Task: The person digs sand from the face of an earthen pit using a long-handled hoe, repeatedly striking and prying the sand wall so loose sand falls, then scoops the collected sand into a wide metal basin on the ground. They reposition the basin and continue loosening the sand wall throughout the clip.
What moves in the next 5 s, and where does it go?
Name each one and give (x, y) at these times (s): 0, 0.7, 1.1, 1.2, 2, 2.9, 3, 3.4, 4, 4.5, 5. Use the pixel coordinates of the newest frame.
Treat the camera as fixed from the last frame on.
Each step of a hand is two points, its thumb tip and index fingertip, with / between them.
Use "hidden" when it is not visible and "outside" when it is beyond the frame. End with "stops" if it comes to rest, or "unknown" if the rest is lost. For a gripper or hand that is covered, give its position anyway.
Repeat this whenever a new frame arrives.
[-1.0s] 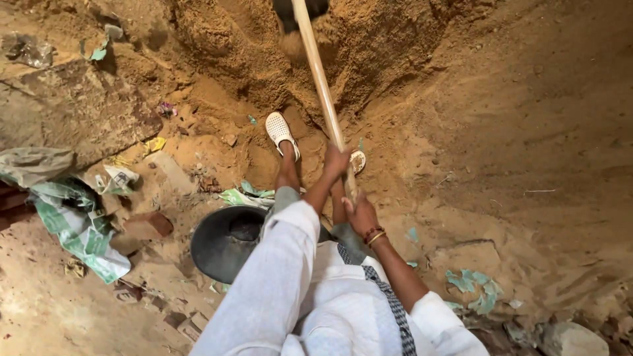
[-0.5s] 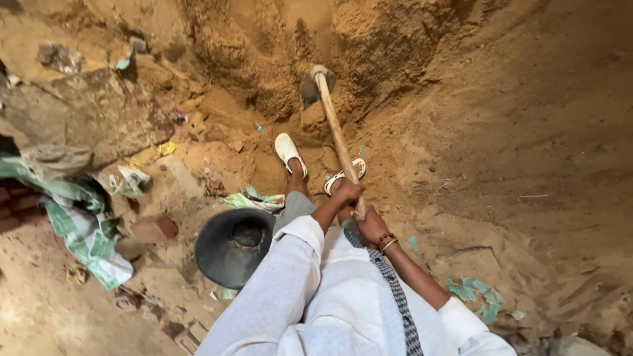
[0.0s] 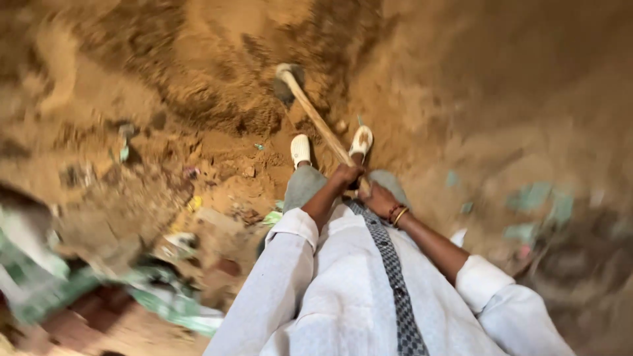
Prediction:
long wooden-handled hoe: (324, 129) (345, 143) (319, 155) (312, 154) (298, 150) (312, 150) (312, 148) (318, 137) (333, 123) (335, 131) (352, 159)
wide dark metal basin: (368, 236) (368, 236) (368, 236) (368, 236) (345, 259) (447, 186) (445, 188) (449, 191) (429, 181) stops
left hand: (363, 170)/(358, 178) (345, 150)/(339, 154) (321, 119)/(315, 126) (317, 113)/(311, 119) (302, 98)/(298, 99) (310, 92)/(305, 96) (310, 91)/(306, 95) (318, 90)/(311, 93) (316, 108)/(309, 111) (340, 129)/(335, 133) (341, 130)/(342, 132)
right hand: (359, 196)/(371, 191) (393, 200)/(399, 196) (394, 188)/(373, 184) (371, 192)/(365, 193) (366, 248)/(371, 247) (398, 172)/(406, 165) (392, 177)/(405, 175) (402, 183)/(408, 189) (366, 170)/(372, 154) (357, 168)/(364, 142) (359, 175)/(368, 163)

